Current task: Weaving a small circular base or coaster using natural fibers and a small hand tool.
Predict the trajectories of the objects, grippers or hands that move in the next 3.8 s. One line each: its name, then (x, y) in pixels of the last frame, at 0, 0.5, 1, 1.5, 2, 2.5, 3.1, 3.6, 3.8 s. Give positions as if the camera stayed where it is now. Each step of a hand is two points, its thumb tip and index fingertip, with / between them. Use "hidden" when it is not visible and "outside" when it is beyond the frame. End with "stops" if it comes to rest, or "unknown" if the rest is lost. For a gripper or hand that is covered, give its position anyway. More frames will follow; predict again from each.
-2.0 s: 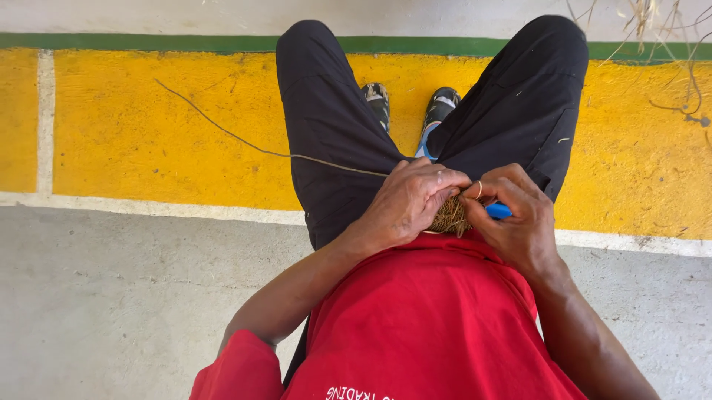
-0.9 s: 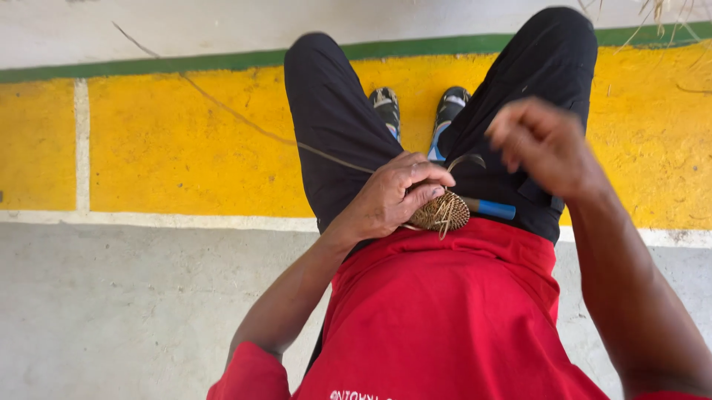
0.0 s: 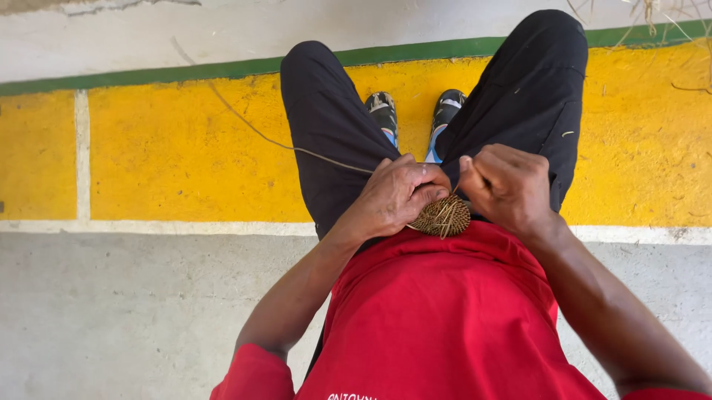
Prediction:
round woven fiber coaster: (442, 214) (438, 213) (437, 211) (436, 211) (432, 215) (433, 215) (450, 226) (450, 232) (430, 228)
left hand: (448, 194)/(444, 191) (437, 186)/(451, 186) (437, 186)/(448, 185) (436, 185)/(447, 184) (435, 187)/(447, 184) (435, 189)/(449, 181) (439, 221)/(461, 215) (431, 233)/(448, 214) (430, 245)/(418, 226)
right hand: (463, 161)/(488, 183) (484, 209)/(454, 192) (475, 215)/(471, 205) (457, 199)/(459, 190) (446, 196)/(454, 190) (448, 196)/(455, 189) (461, 214)/(445, 202) (475, 212)/(466, 198) (451, 257)/(454, 239)

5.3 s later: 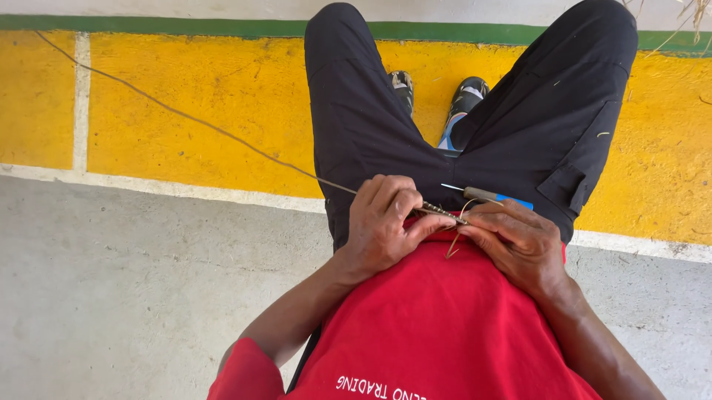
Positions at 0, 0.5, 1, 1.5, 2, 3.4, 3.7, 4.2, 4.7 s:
round woven fiber coaster: (436, 211) (446, 210) (470, 209) (465, 203) (462, 207) (461, 202) (461, 203) (463, 205) (472, 222)
left hand: (451, 224)/(419, 205) (433, 208)/(436, 191) (474, 198)/(476, 193) (465, 182)/(480, 179) (466, 186)/(480, 184) (468, 179)/(477, 169) (467, 178)/(463, 178) (464, 182)/(463, 183) (467, 217)/(463, 209)
right hand: (464, 236)/(467, 223) (471, 224)/(476, 213) (488, 173)/(490, 192) (512, 158)/(503, 173) (486, 204)/(494, 194) (480, 190)/(489, 186) (475, 190)/(486, 188) (481, 196)/(487, 190) (510, 204)/(507, 180)

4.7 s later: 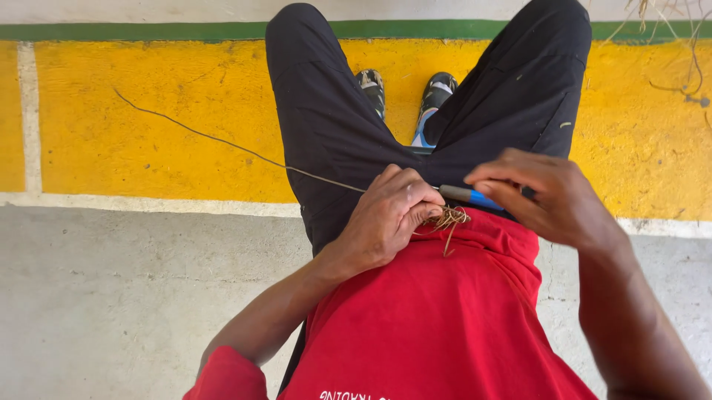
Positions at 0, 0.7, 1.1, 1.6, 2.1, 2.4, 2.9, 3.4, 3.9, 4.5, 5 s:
round woven fiber coaster: (446, 216) (445, 218) (451, 208) (447, 207) (450, 206) (449, 206) (434, 195) (421, 188) (425, 196) (432, 202) (420, 187)
blue-handled awl: (468, 196) (468, 196) (468, 196) (468, 196) (468, 196) (468, 196) (468, 196) (480, 215) (461, 220) (463, 229) (467, 203)
left hand: (441, 211)/(437, 203) (448, 207)/(446, 204) (453, 190)/(453, 188) (443, 186)/(462, 186) (448, 188)/(467, 183) (447, 190)/(467, 181) (429, 170)/(427, 174) (420, 179)/(412, 167) (427, 194)/(412, 189) (432, 209)/(420, 203) (412, 217)/(397, 204)
right hand: (482, 195)/(477, 172) (487, 169)/(480, 167) (474, 173)/(467, 188) (478, 199)/(464, 193) (469, 201)/(480, 197) (468, 196)/(478, 195) (495, 201)/(499, 194) (476, 226)/(470, 181) (464, 222)/(453, 199) (470, 231)/(450, 210) (458, 213)/(454, 182)

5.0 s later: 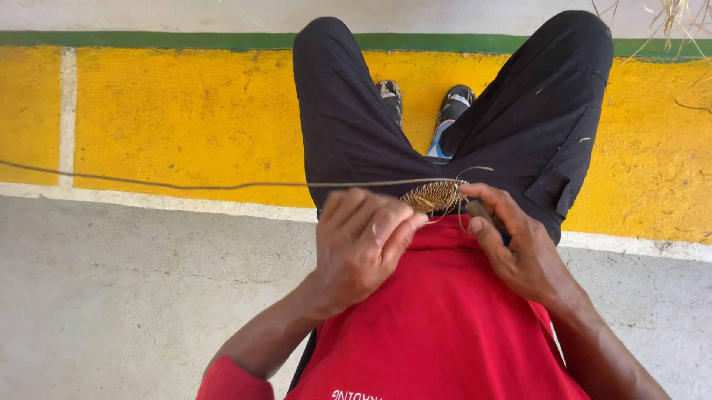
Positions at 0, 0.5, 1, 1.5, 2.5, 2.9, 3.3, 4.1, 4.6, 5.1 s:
round woven fiber coaster: (434, 197) (443, 204) (444, 203) (445, 201) (450, 207) (451, 205) (453, 211) (454, 208) (456, 200) (456, 201)
blue-handled awl: (479, 212) (470, 225) (480, 227) (477, 225) (482, 235) (479, 233) (493, 243) (489, 243) (485, 228) (485, 227)
left hand: (425, 224)/(410, 212) (441, 211)/(445, 197) (444, 209)/(447, 201) (446, 204)/(447, 192) (450, 219)/(454, 206) (453, 214)/(455, 201) (452, 220)/(452, 207) (453, 216)/(456, 205) (452, 208)/(452, 195) (455, 214)/(458, 198)
right hand: (471, 224)/(467, 193) (471, 231)/(463, 204) (471, 232)/(461, 203) (474, 233)/(464, 201) (471, 240)/(464, 212) (474, 241)/(466, 208) (476, 247)/(469, 217) (476, 246)/(467, 216) (480, 229)/(470, 204) (477, 230)/(467, 205)

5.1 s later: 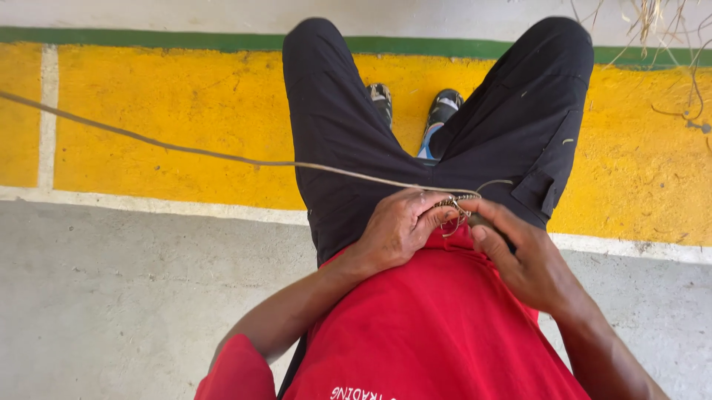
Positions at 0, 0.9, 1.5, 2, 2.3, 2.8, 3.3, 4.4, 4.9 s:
round woven fiber coaster: (455, 201) (463, 205) (443, 192) (439, 199) (447, 208) (458, 199) (444, 190) (421, 220) (417, 228)
blue-handled awl: (485, 226) (495, 239) (524, 230) (503, 233) (493, 234) (506, 246) (530, 247) hidden (455, 237)
left hand: (454, 213)/(457, 197) (456, 215)/(458, 198) (438, 186)/(442, 186) (429, 188)/(422, 171) (442, 204)/(445, 194) (449, 213)/(454, 195) (439, 187)/(438, 173) (416, 210)/(417, 200) (409, 226)/(396, 219)
right hand: (475, 229)/(465, 205) (483, 243)/(476, 214) (481, 240)/(482, 197) (465, 240)/(465, 195) (455, 236)/(453, 198) (469, 252)/(467, 207) (481, 247)/(474, 205) (441, 233)/(443, 217) (436, 237)/(439, 230)

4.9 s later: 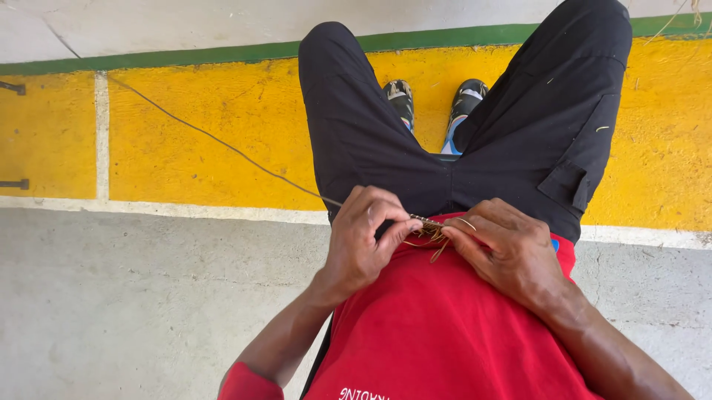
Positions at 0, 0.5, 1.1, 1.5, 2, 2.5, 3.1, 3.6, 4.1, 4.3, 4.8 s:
round woven fiber coaster: (427, 226) (443, 217) (437, 216) (439, 215) (436, 219) (438, 213) (441, 210) (433, 209) (425, 209) (428, 207) (436, 208)
left hand: (419, 224)/(405, 217) (434, 207)/(441, 200) (431, 202)/(450, 196) (434, 200)/(452, 186) (439, 202)/(437, 202) (441, 195)/(440, 193) (441, 193)/(435, 190) (422, 194)/(449, 177) (424, 203)/(413, 187) (429, 186)/(428, 176) (447, 182)/(444, 144)
right hand: (448, 233)/(451, 226) (455, 205)/(451, 198) (463, 215)/(454, 204) (455, 217)/(465, 209) (457, 209)/(474, 181) (464, 184)/(459, 177) (459, 175)/(464, 190) (447, 196)/(439, 185) (445, 195)/(439, 186) (449, 194)/(444, 183) (453, 191)/(452, 183)

